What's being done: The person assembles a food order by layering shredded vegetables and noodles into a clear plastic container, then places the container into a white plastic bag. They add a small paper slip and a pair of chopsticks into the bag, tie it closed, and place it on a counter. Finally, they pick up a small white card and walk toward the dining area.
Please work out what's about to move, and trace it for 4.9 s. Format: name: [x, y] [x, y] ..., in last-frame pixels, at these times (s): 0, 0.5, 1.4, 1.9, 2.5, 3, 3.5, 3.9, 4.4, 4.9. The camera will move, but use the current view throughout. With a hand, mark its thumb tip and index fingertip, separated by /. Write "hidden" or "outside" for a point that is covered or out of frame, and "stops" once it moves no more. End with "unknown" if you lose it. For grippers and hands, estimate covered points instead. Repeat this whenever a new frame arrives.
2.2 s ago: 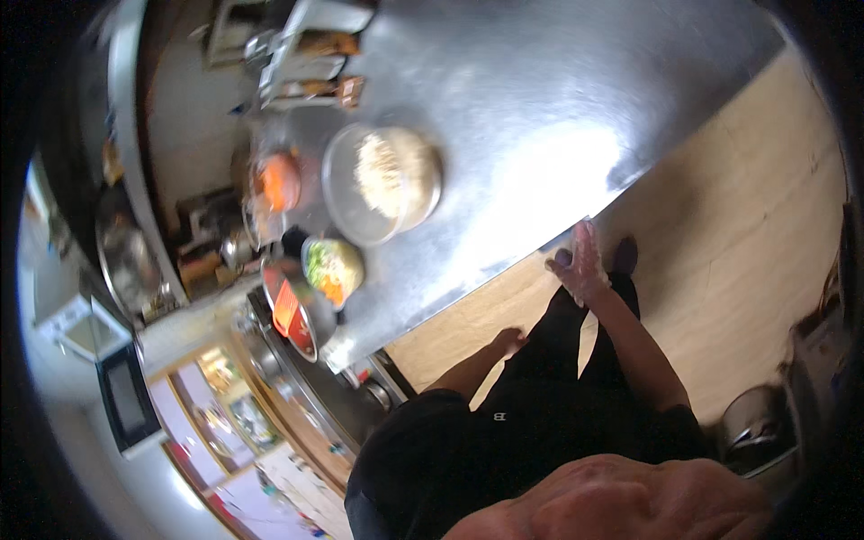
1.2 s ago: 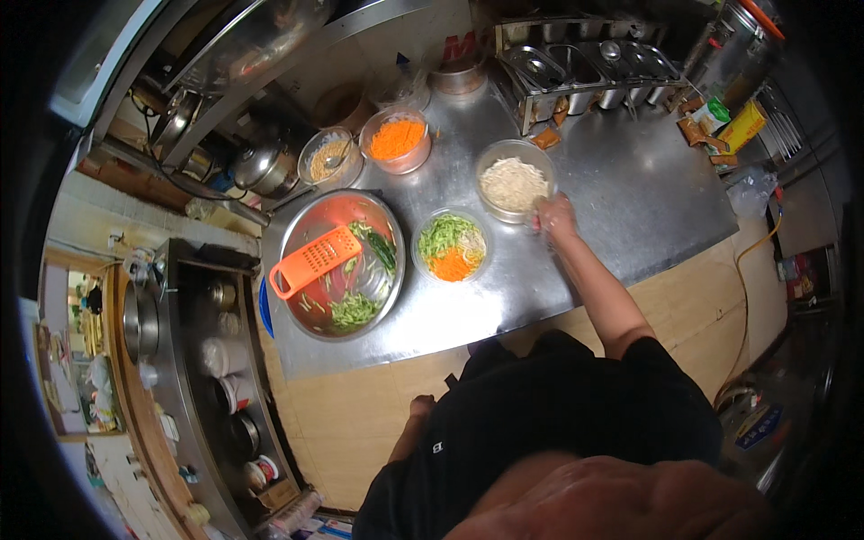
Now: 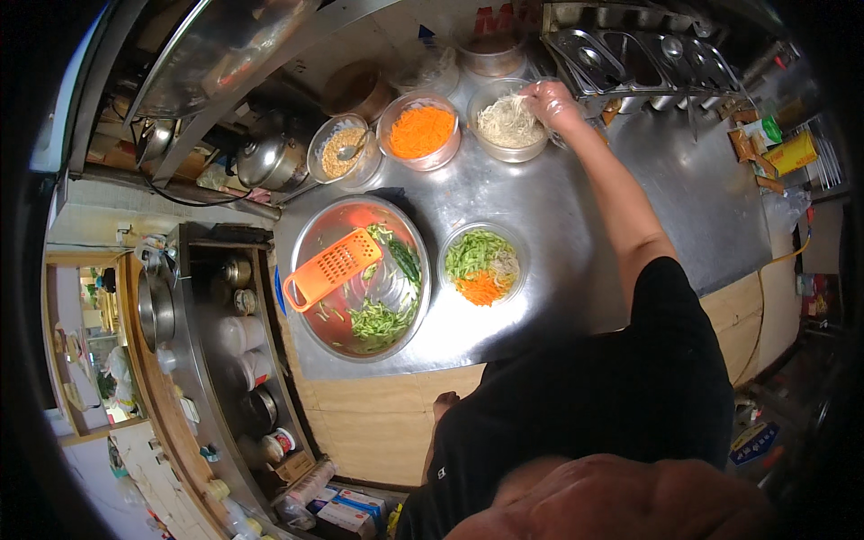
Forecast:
handful of white shreds: [520, 104] [517, 98] [518, 98] [504, 193] [499, 273] [505, 273] [509, 265] [508, 264] [508, 264] hidden
left hand: [462, 400]/[456, 404] [462, 401]/[456, 402] [463, 394]/[456, 400] [452, 388]/[451, 391] [495, 302]/[489, 288] [492, 284]/[492, 279] [498, 264]/[499, 252] [495, 272]/[504, 253] [482, 280]/[475, 256] [463, 297]/[431, 271]
right hand: [527, 102]/[523, 96] [525, 92]/[524, 85] [528, 87]/[528, 81] [524, 184]/[518, 174] [515, 263]/[507, 254] [506, 245]/[501, 244] [517, 226]/[512, 223] [520, 212]/[514, 205] [523, 126]/[526, 126] [474, 266]/[464, 268]

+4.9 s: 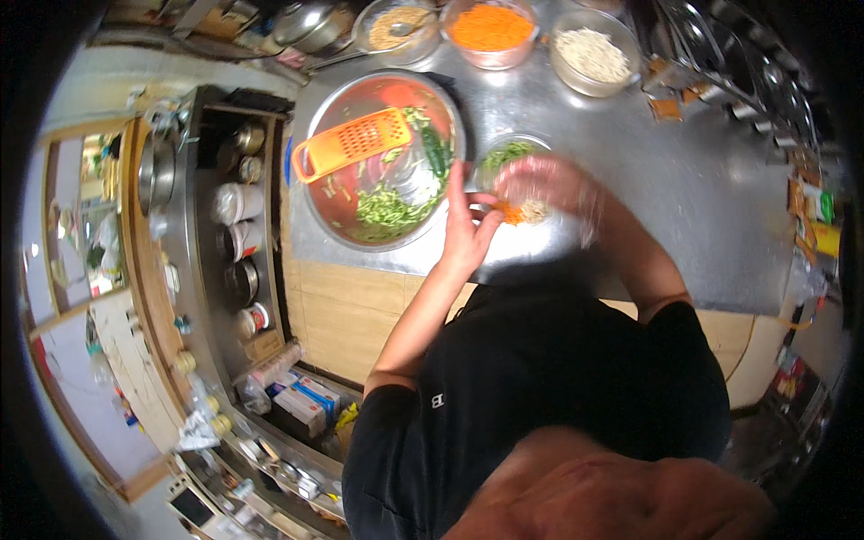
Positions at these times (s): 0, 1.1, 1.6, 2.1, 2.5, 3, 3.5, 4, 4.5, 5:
clear takeout container of vegetables and noodles: [517, 180] [525, 181] [443, 284] [332, 392] [315, 431] [307, 456] [317, 467] [299, 488] [308, 478] [307, 478]
clear round plastic lid: hidden hidden [347, 492] [347, 492] [347, 492] [347, 492] [351, 473] [308, 490] [311, 475] [310, 475]
left hand: [491, 208]/[465, 170] [412, 221]/[381, 208] [407, 342]/[378, 334] [376, 423]/[364, 420] [347, 441]/[350, 441] [343, 471]/[345, 482] [358, 465]/[357, 466] [324, 498]/[325, 497] [329, 479]/[332, 478] [324, 481]/[328, 480]
right hand: [515, 179]/[502, 178] [560, 192]/[551, 178] [468, 271]/[457, 254] [334, 384]/[330, 377] [308, 419]/[308, 417] [302, 445]/[302, 446] [308, 456]/[314, 451] [293, 480]/[296, 481] [300, 478]/[301, 479] [301, 474]/[301, 474]

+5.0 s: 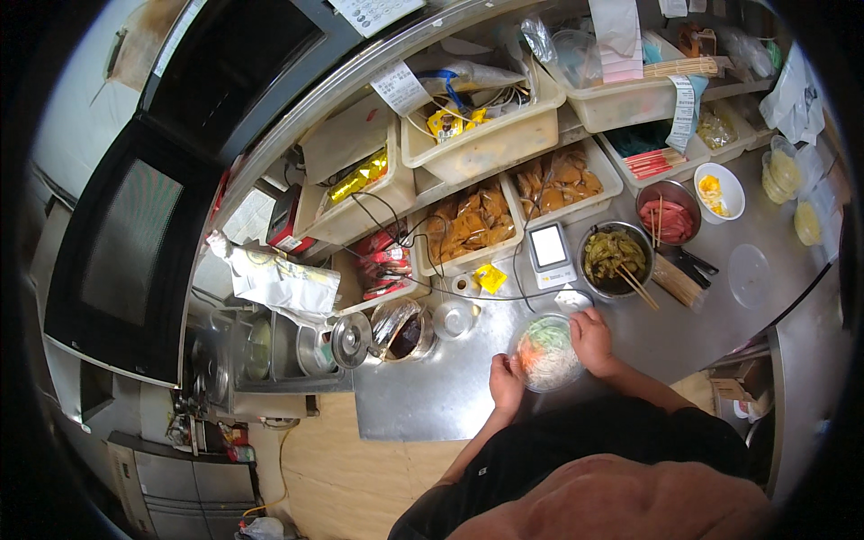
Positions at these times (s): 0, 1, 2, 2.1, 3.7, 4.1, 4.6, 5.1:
left hand: [515, 357]/[509, 362] [546, 362]/[517, 336] [566, 381]/[527, 334] [565, 380]/[525, 335] [273, 293]/[268, 300] [271, 293]/[267, 289] stops
right hand: [574, 323]/[574, 321] [554, 336]/[551, 309] [535, 360]/[535, 320] [534, 361]/[533, 322] [597, 320]/[596, 307] [591, 326]/[588, 316] stops

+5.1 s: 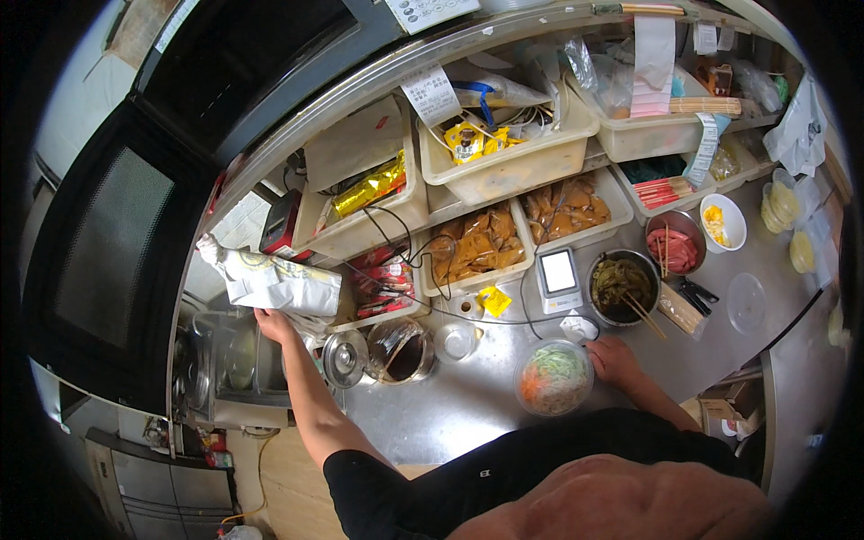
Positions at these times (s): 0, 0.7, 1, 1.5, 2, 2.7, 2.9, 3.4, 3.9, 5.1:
white plastic bag with yellow logo: hidden [266, 303] [266, 306] [268, 307] [271, 324] [440, 381] [503, 376] [532, 388] [528, 402] [510, 416]
left hand: [261, 303]/[256, 302] [255, 307]/[257, 312] [257, 306]/[256, 313] [260, 307]/[261, 327] [273, 334]/[276, 350] [474, 418]/[451, 431] [518, 429]/[502, 431] [494, 431]/[490, 429] [493, 447]/[495, 445] [491, 419]/[489, 426]
right hand: [592, 358]/[588, 346] [590, 358]/[587, 348] [589, 358]/[587, 349] [589, 359]/[586, 349] [590, 361]/[588, 353] [561, 349]/[551, 339] [535, 345]/[520, 350] [550, 356]/[545, 355] [544, 376]/[544, 379] [514, 420]/[523, 416]

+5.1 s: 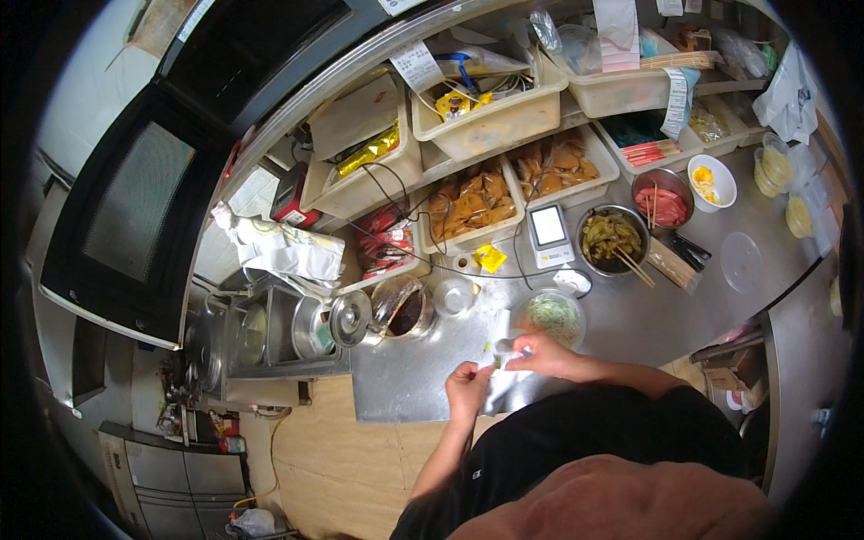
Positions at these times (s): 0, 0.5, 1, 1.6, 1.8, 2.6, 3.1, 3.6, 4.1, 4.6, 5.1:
white plastic bag with yellow logo: [505, 364] [489, 352] [491, 376] [493, 377] [478, 334] [471, 341] [480, 328] [541, 345] [556, 348] [555, 343] [546, 332]
left hand: [487, 368]/[485, 375] [426, 388]/[416, 386] [464, 371]/[460, 361] [433, 373]/[426, 366] [439, 374]/[435, 369] [432, 373]/[435, 379] [447, 358]/[456, 379] [511, 339]/[523, 343] [503, 369]/[496, 358] [492, 349]/[504, 355] [506, 356]/[496, 326]
right hand: [508, 367]/[517, 364] [541, 310]/[541, 312] [505, 354]/[506, 349] [515, 359]/[505, 347] [537, 333]/[526, 325] [556, 288]/[564, 265] [600, 307]/[599, 317] [567, 317]/[571, 325] [594, 308]/[602, 308] [585, 294]/[580, 291] [588, 321]/[575, 295]

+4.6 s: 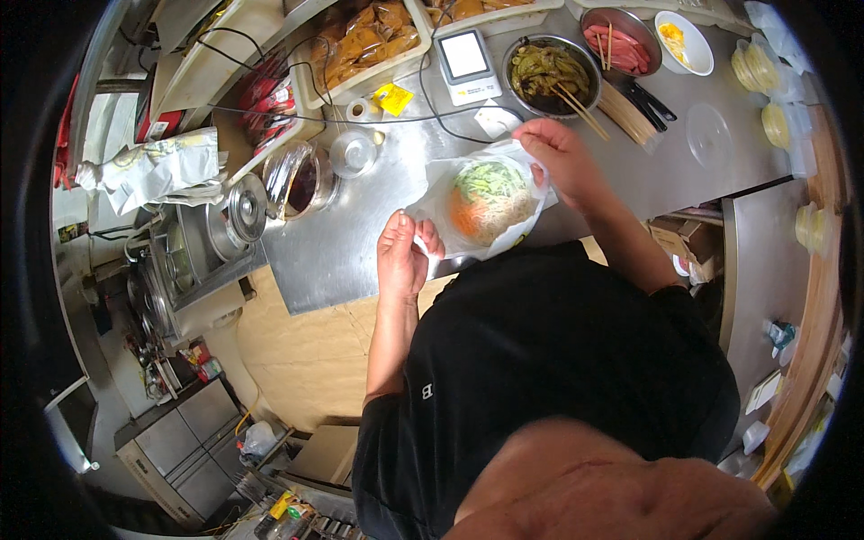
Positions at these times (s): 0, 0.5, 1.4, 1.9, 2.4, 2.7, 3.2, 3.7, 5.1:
white plastic bag with yellow logo: [483, 207] [468, 203] [478, 183] [468, 161] [463, 156] [461, 156] [449, 167] [423, 194] [414, 227]
chopsticks in red wrapper: hidden hidden hidden hidden outside outside [409, 43] outside [408, 126]
clear packet of brown sauce: hidden hidden hidden hidden hidden hidden hidden [392, 12] [399, 203]
left hand: [401, 223]/[418, 227] [418, 236]/[398, 198] [404, 265]/[398, 233] [392, 238]/[387, 216] [400, 216]/[398, 196] [399, 224]/[398, 202] [404, 250]/[401, 228] [375, 232]/[335, 198] [376, 267]/[312, 234]
right hand: [520, 142]/[513, 138] [529, 189]/[507, 150] [541, 46]/[535, 34] outside outside outside [416, 37]/[414, 38] outside [402, 168]/[402, 175]

